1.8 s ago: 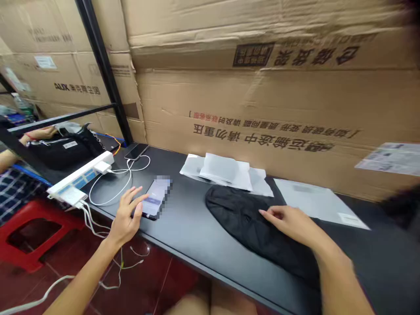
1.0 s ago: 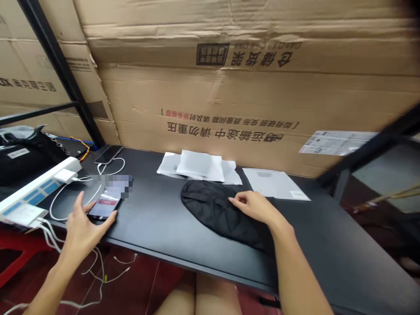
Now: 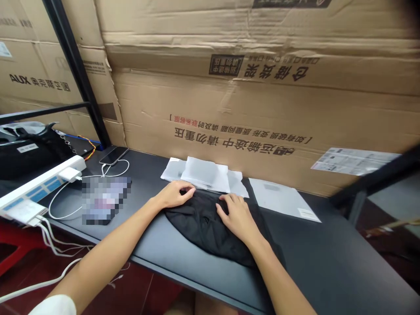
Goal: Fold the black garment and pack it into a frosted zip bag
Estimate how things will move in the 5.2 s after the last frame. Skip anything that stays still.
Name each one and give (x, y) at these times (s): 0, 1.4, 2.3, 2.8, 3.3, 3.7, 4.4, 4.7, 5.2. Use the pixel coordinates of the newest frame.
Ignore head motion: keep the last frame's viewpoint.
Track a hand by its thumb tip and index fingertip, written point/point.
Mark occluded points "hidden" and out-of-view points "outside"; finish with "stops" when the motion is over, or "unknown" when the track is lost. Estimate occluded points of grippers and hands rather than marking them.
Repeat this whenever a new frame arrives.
black garment: (210, 222) (215, 215) (218, 237) (216, 244) (219, 240) (214, 236) (214, 225) (207, 221) (214, 221)
left hand: (194, 192)/(196, 193) (195, 211)/(198, 201) (173, 231)/(189, 229) (197, 218)/(204, 195) (196, 205)/(200, 194) (181, 292)/(222, 249) (196, 208)/(199, 208) (193, 193)/(193, 193) (174, 234)/(187, 224)
right hand: (219, 204)/(219, 201) (230, 219)/(232, 216) (232, 214)/(231, 198) (225, 222)/(228, 200) (246, 210)/(247, 197) outside/(265, 276) (266, 229)/(260, 217) (227, 244)/(220, 220) (213, 240)/(206, 219)

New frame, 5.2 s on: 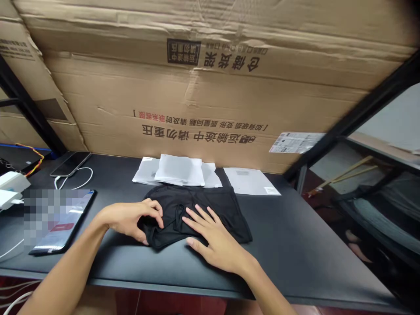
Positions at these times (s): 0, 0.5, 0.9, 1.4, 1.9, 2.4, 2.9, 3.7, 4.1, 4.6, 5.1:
black garment: (190, 217) (193, 224) (194, 228) (191, 227) (193, 234) (191, 233) (188, 238) (192, 230) (193, 229) (193, 228) (184, 231)
left hand: (149, 243)/(162, 228) (162, 214)/(166, 201) (178, 232)/(184, 226) (159, 198)/(163, 194) (161, 204)/(161, 200) (165, 201)/(171, 201) (166, 214)/(161, 218) (178, 229)/(192, 216) (178, 237)/(193, 226) stops
right hand: (189, 238)/(182, 217) (184, 263)/(175, 243) (239, 214)/(247, 205) (224, 204)/(218, 200) (243, 231)/(233, 224) (235, 217)/(226, 212) (243, 236)/(226, 224) (227, 218)/(223, 202) (228, 212)/(234, 208) (234, 209)/(235, 209) (196, 232)/(187, 211)

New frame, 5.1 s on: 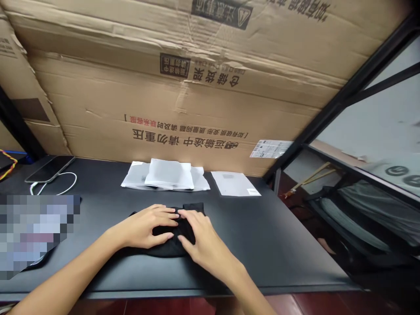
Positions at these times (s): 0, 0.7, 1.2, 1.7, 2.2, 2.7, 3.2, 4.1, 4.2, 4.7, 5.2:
black garment: (175, 233) (173, 232) (171, 232) (168, 232) (171, 231) (183, 226) (182, 230) (166, 200) (163, 192) (168, 194) (225, 177)
left hand: (170, 237)/(182, 226) (167, 225)/(170, 217) (166, 224)/(170, 216) (166, 224)/(171, 216) (164, 213)/(165, 213) (164, 212)/(169, 210) (161, 210)/(169, 207) (165, 198)/(166, 184) (161, 190)/(161, 180) (166, 196)/(163, 196) (171, 204)/(169, 207)
right hand: (186, 233)/(178, 213) (187, 237)/(197, 205) (195, 231)/(193, 213) (185, 221)/(185, 210) (196, 224)/(207, 211) (210, 218)/(218, 201) (186, 263)/(169, 227) (172, 194)/(176, 171) (176, 184)/(178, 169) (172, 191)/(170, 185) (225, 176)/(230, 171)

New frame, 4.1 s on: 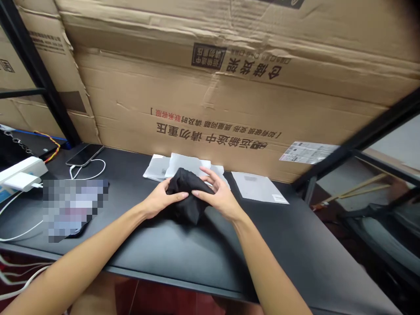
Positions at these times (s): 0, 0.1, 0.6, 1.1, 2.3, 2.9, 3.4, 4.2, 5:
black garment: (188, 195) (185, 187) (189, 190) (250, 179) (205, 198) (205, 194) (209, 190) (198, 197) (206, 194)
frosted zip bag: (258, 187) (258, 187) (258, 187) (258, 187) (190, 187) (197, 206) (188, 195) (172, 173) (177, 176)
left hand: (187, 193)/(187, 179) (184, 184)/(182, 174) (187, 191)/(183, 191) (192, 200)/(188, 203) (178, 178)/(183, 176) (186, 186)/(187, 186) (180, 182)/(178, 178) (179, 190)/(175, 174) (189, 199)/(185, 176)
right hand: (196, 190)/(199, 167) (200, 180)/(201, 166) (195, 187)/(191, 181) (251, 178)/(256, 173) (209, 193)/(206, 190) (208, 188)/(206, 183) (215, 185)/(213, 179) (202, 187)/(201, 180) (203, 186)/(200, 180)

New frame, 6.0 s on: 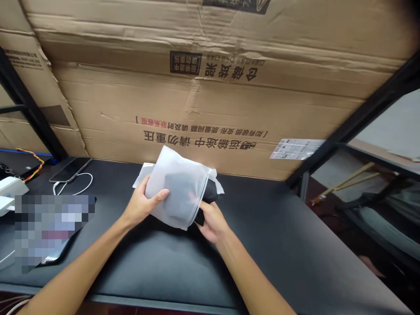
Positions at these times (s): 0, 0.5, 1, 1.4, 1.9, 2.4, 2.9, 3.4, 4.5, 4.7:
black garment: (188, 197) (192, 201) (192, 199) (185, 202) (186, 204) (240, 178) (256, 190) stops
frosted zip bag: (178, 188) (189, 198) (188, 199) (183, 201) (185, 203) (241, 178) (256, 187) stops
black garment: hidden hidden hidden hidden hidden hidden hidden (177, 181) (205, 198) (211, 202)
left hand: (168, 190)/(161, 173) (181, 210)/(181, 197) (183, 206)/(187, 199) (177, 204)/(183, 195) (177, 203)/(182, 196) (172, 192)/(176, 184) (162, 188)/(162, 175) (164, 181)/(166, 178) (169, 185)/(172, 181) (177, 194)/(178, 175)
right hand: (190, 194)/(188, 189) (191, 201)/(186, 192) (190, 207)/(189, 187) (197, 199)/(188, 195) (209, 184)/(201, 179) (247, 177)/(243, 180) (260, 186)/(273, 180) (189, 192)/(186, 181) unknown

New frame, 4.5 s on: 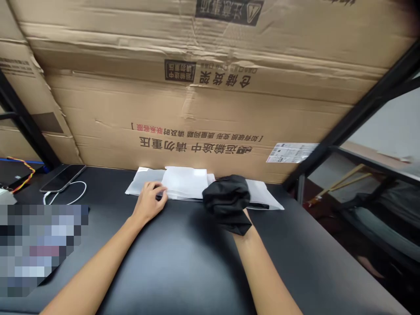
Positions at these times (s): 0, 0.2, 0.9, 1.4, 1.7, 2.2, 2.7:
black garment: (202, 205) (209, 209) (178, 226) (184, 218) (190, 221) (192, 256) (179, 244)
left hand: (166, 191)/(169, 187) (174, 202)/(175, 182) (157, 191)/(162, 197) (163, 188)/(163, 200) (165, 188)/(168, 179) (151, 221)/(149, 215) (145, 201)/(136, 199)

